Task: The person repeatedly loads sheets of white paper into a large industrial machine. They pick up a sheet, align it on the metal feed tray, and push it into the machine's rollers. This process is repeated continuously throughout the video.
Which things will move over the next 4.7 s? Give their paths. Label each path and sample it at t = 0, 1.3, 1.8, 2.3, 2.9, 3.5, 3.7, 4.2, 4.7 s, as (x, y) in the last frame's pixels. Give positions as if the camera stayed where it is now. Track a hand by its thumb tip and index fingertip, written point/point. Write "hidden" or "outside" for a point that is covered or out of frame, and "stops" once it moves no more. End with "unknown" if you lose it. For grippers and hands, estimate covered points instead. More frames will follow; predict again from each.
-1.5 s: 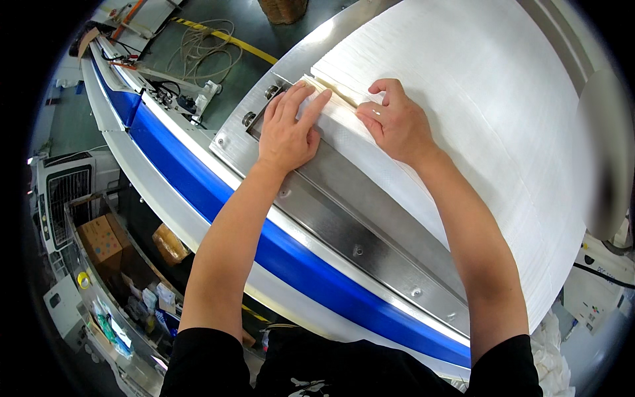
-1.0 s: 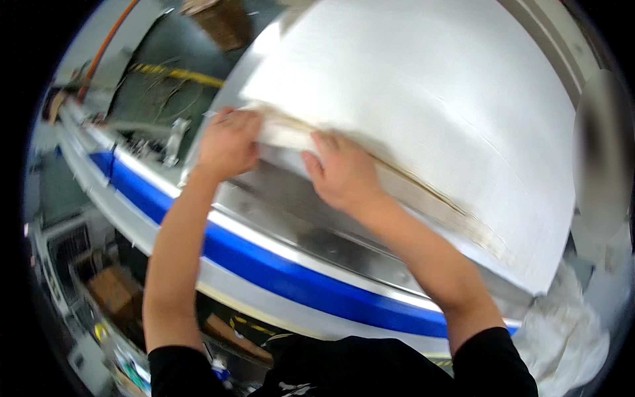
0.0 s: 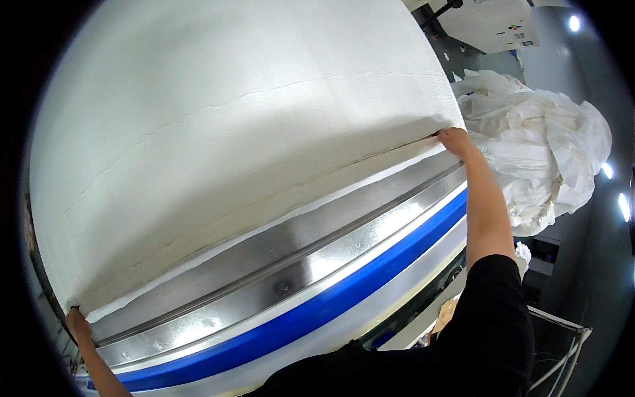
white folded paper sheet: (256, 216) (293, 325) (264, 331) (284, 314) (183, 368) stops
white folded paper sheet: hidden (236, 144) (236, 144) (236, 144) (236, 144) (236, 144) (236, 144) (107, 282) (109, 284)
left hand: (75, 310)/(75, 309) (141, 389)/(142, 386) (118, 377)/(117, 376) (122, 362)/(119, 356) (110, 316)/(100, 311) (116, 313)/(104, 308) (117, 313)/(105, 308) (81, 305)/(66, 298) (86, 305)/(75, 299)
right hand: (441, 137)/(442, 137) (483, 208)/(480, 207) (479, 218)/(479, 216) (454, 235)/(451, 230) (355, 237)/(358, 232) (72, 282)/(73, 274) (71, 274)/(73, 266) (70, 271)/(72, 264) unknown

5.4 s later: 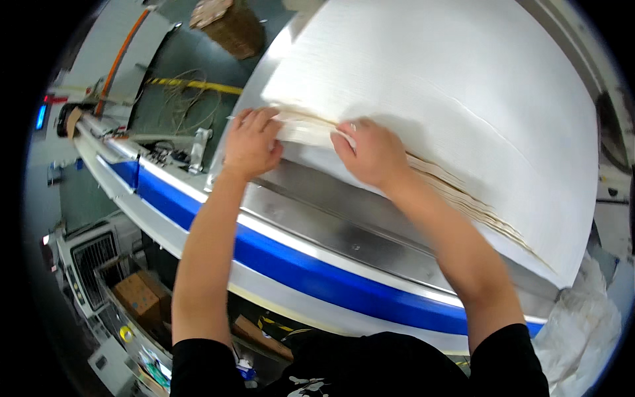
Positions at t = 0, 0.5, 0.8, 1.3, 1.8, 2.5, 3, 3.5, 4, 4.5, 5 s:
white folded paper sheet: (415, 175) (471, 215) (518, 244) (491, 236) (420, 204) (418, 189) (431, 200) (474, 223) (521, 248) (487, 238) (446, 285)
left hand: (272, 141)/(278, 124) (254, 120)/(265, 107) (227, 100)/(225, 98) (208, 121)/(215, 110) (260, 123)/(267, 113) (271, 126)/(273, 112) (268, 144)/(278, 132) (258, 141)/(275, 122) (226, 111)/(230, 107) (236, 117)/(244, 112) (184, 189)/(198, 181)
right hand: (340, 137)/(346, 137) (542, 249)/(535, 258) (558, 264)/(553, 273) (557, 290)/(559, 285) (558, 292)/(564, 282) (547, 284)/(554, 272) (401, 191)/(398, 167) (493, 223)/(488, 229) (558, 280)/(557, 281) (564, 298)/(565, 289) (555, 331)/(556, 323)

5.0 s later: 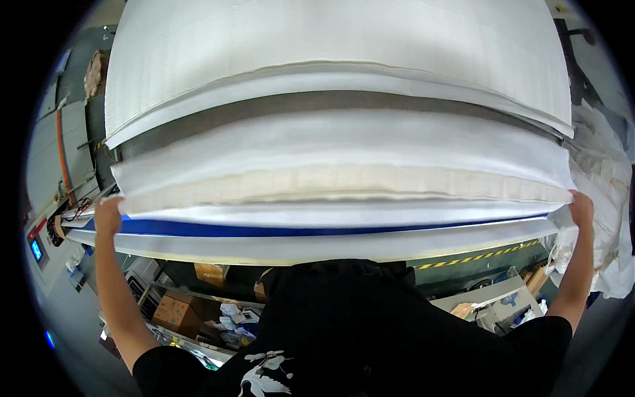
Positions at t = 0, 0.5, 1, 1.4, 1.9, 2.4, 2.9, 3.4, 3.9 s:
white folded paper sheet: (347, 174) (340, 224) (320, 214) (340, 215) (312, 204) (354, 249) (471, 237) hidden hidden
left hand: (113, 211)/(119, 200) (144, 239)/(146, 237) (119, 227)/(118, 224) (164, 228)/(166, 215) (176, 229)/(177, 219) (363, 294)/(390, 277) (391, 346)/(432, 349) (302, 218)/(307, 193) (228, 178)/(222, 164)
right hand: (573, 203)/(570, 191) (546, 223)/(545, 223) (546, 224)/(546, 224) (546, 228)/(548, 227) (533, 225)/(533, 220) (377, 210)/(350, 212) (518, 228)/(506, 212) (577, 219)/(574, 212) (320, 144)/(324, 131)

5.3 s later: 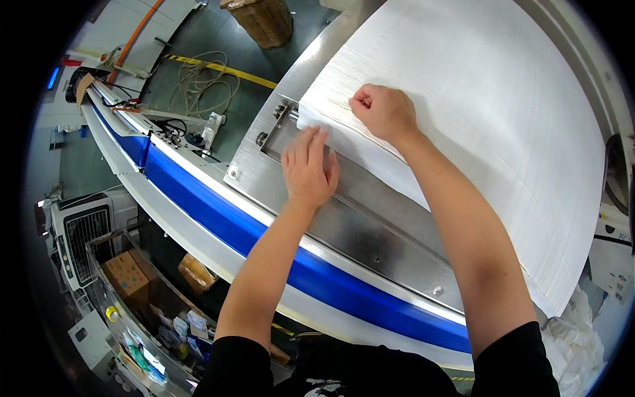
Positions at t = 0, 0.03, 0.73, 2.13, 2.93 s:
white folded paper sheet: (399, 171) (399, 171) (401, 171) (479, 248) (502, 267)
left hand: (330, 156)/(326, 133) (328, 150)/(324, 126) (324, 128)/(324, 107) (270, 113)/(278, 108) (240, 108)/(253, 100)
right hand: (357, 102)/(360, 103) (356, 102)/(360, 103) (357, 101)/(361, 102) (540, 287)/(535, 292) (550, 323)/(552, 314)

